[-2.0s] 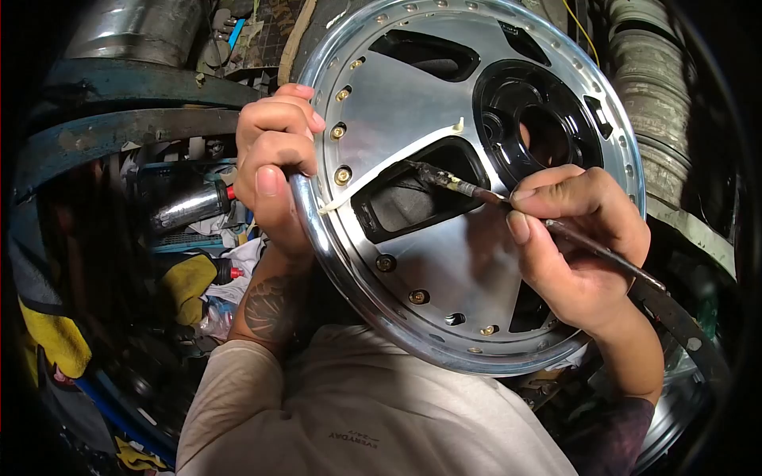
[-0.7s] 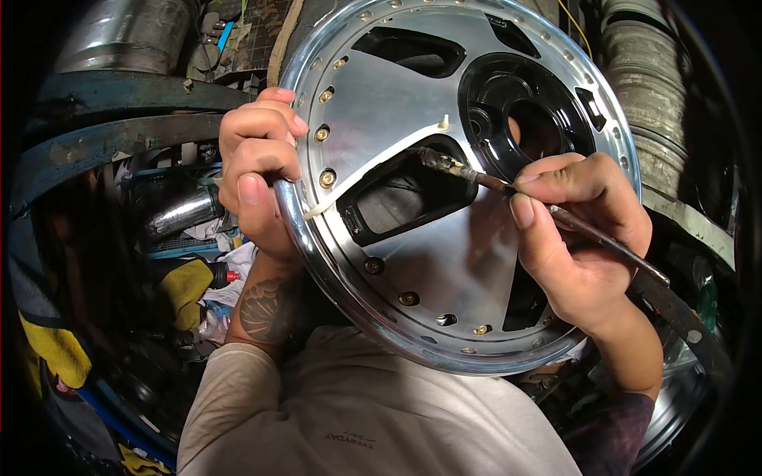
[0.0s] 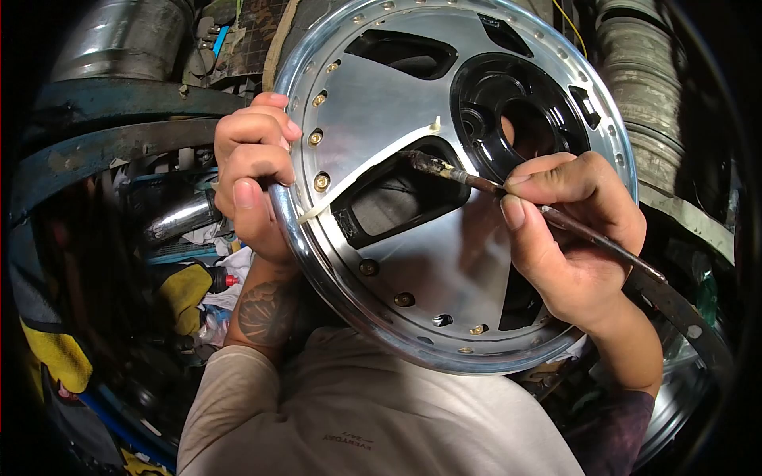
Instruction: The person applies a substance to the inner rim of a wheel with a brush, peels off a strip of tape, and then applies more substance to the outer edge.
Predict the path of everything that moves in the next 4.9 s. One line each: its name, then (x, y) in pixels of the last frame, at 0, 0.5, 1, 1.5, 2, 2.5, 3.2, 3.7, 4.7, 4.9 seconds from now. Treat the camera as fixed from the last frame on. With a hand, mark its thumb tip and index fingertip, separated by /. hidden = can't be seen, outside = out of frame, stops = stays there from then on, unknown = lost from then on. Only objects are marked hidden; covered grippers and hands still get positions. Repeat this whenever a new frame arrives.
thin paintbrush: (532, 205) (527, 210) (546, 200) (556, 202) (548, 208) (550, 204) (551, 198) (592, 188) (622, 192) (624, 192)
left hand: (248, 190)/(289, 176) (247, 190)/(290, 176) (242, 189)/(289, 176) (259, 186)/(288, 177) (257, 186)/(284, 186) (254, 181)/(283, 181) (257, 184)/(285, 180) (284, 120)/(305, 127) (431, 137)/(442, 110) (409, 141)/(419, 112)
right hand: (513, 212)/(526, 198) (508, 217)/(523, 198) (525, 206)/(542, 192) (546, 203)/(562, 188) (518, 207)/(535, 192) (516, 201)/(534, 188) (526, 204)/(546, 185) (599, 193)/(612, 176) (634, 192)/(633, 173) (639, 192)/(635, 171)

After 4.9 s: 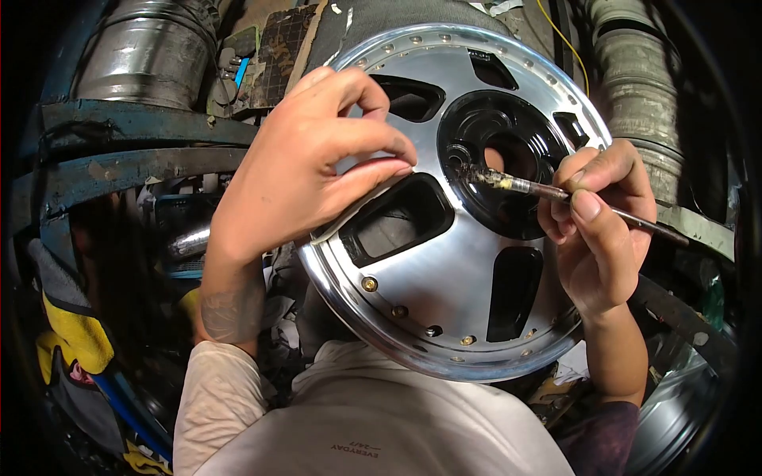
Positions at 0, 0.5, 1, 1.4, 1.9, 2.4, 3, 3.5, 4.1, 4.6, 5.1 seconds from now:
silver alloy wheel with black hub: (452, 199) (452, 199) (452, 199) (452, 199) (452, 199) (452, 199) (452, 199) (452, 199) (452, 199) (473, 190) (489, 218)
thin paintbrush: (574, 200) (566, 197) (565, 197) (566, 199) (571, 204) (577, 207) (587, 201) (607, 201) (629, 210) (719, 292) (652, 287)
strip of cream masking tape: (363, 201) (378, 185) (367, 197) (361, 203) (341, 215) (335, 219) (312, 228) (179, 271) hidden hidden hidden
left hand: (396, 174)/(402, 151) (361, 189)/(367, 173) (348, 200)/(354, 181) (331, 217)/(336, 190) (305, 231)/(308, 206) (297, 239)/(297, 218) (262, 260)/(254, 238) (202, 244)/(204, 237) (278, 242)/(271, 247) (349, 104)/(359, 109) (334, 143)/(347, 148)
right hand: (586, 197)/(586, 180) (579, 198)/(580, 183) (571, 197)/(578, 185) (573, 201)/(579, 186) (578, 201)/(581, 181) (582, 205)/(585, 184) (591, 204)/(595, 184) (614, 198)/(611, 182) (619, 200)/(625, 189) (722, 311)/(727, 291) (667, 309)/(659, 308)

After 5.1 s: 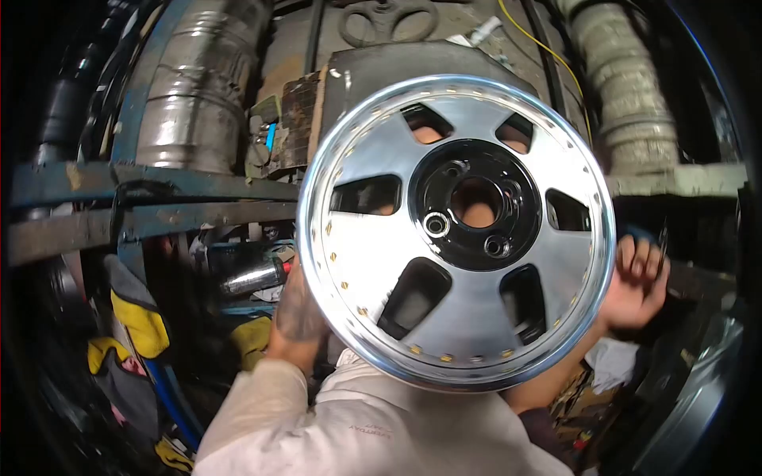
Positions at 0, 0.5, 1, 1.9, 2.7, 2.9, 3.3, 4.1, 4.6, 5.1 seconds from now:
silver alloy wheel with black hub: (457, 226) (476, 233) (477, 238) (479, 237) (468, 232) (466, 231) (469, 231) (464, 231) (464, 233) (447, 231)
thin paintbrush: (643, 256) (645, 216) (631, 271) (619, 268) (617, 267) stops
left hand: (344, 190)/(355, 192) (341, 219)/(353, 222) (398, 269)/(390, 231) (417, 282)/(404, 249) (422, 282)/(408, 248) (410, 283)/(395, 254) (424, 281)/(409, 252) stops
right hand: (665, 274)/(656, 276) (654, 224)/(651, 212) (640, 284)/(639, 266) (630, 273)/(625, 257) stops

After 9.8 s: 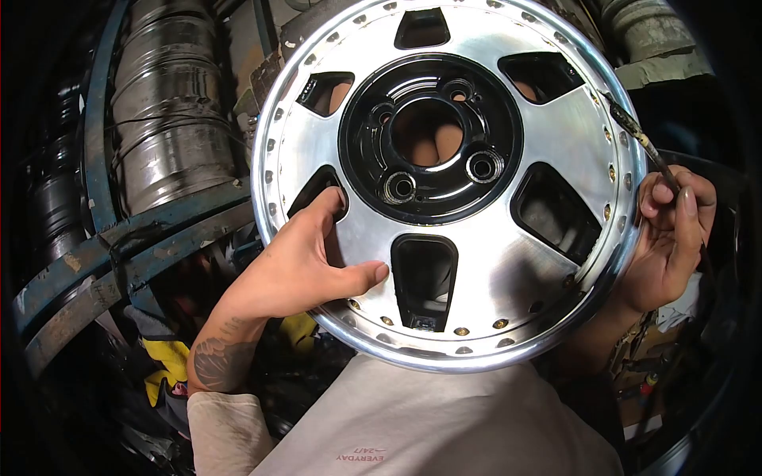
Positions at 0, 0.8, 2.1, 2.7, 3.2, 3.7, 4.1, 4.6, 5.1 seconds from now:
left hand: (388, 264)/(365, 218) (382, 270)/(358, 225) (373, 277)/(361, 208) (380, 272)/(354, 222) stops

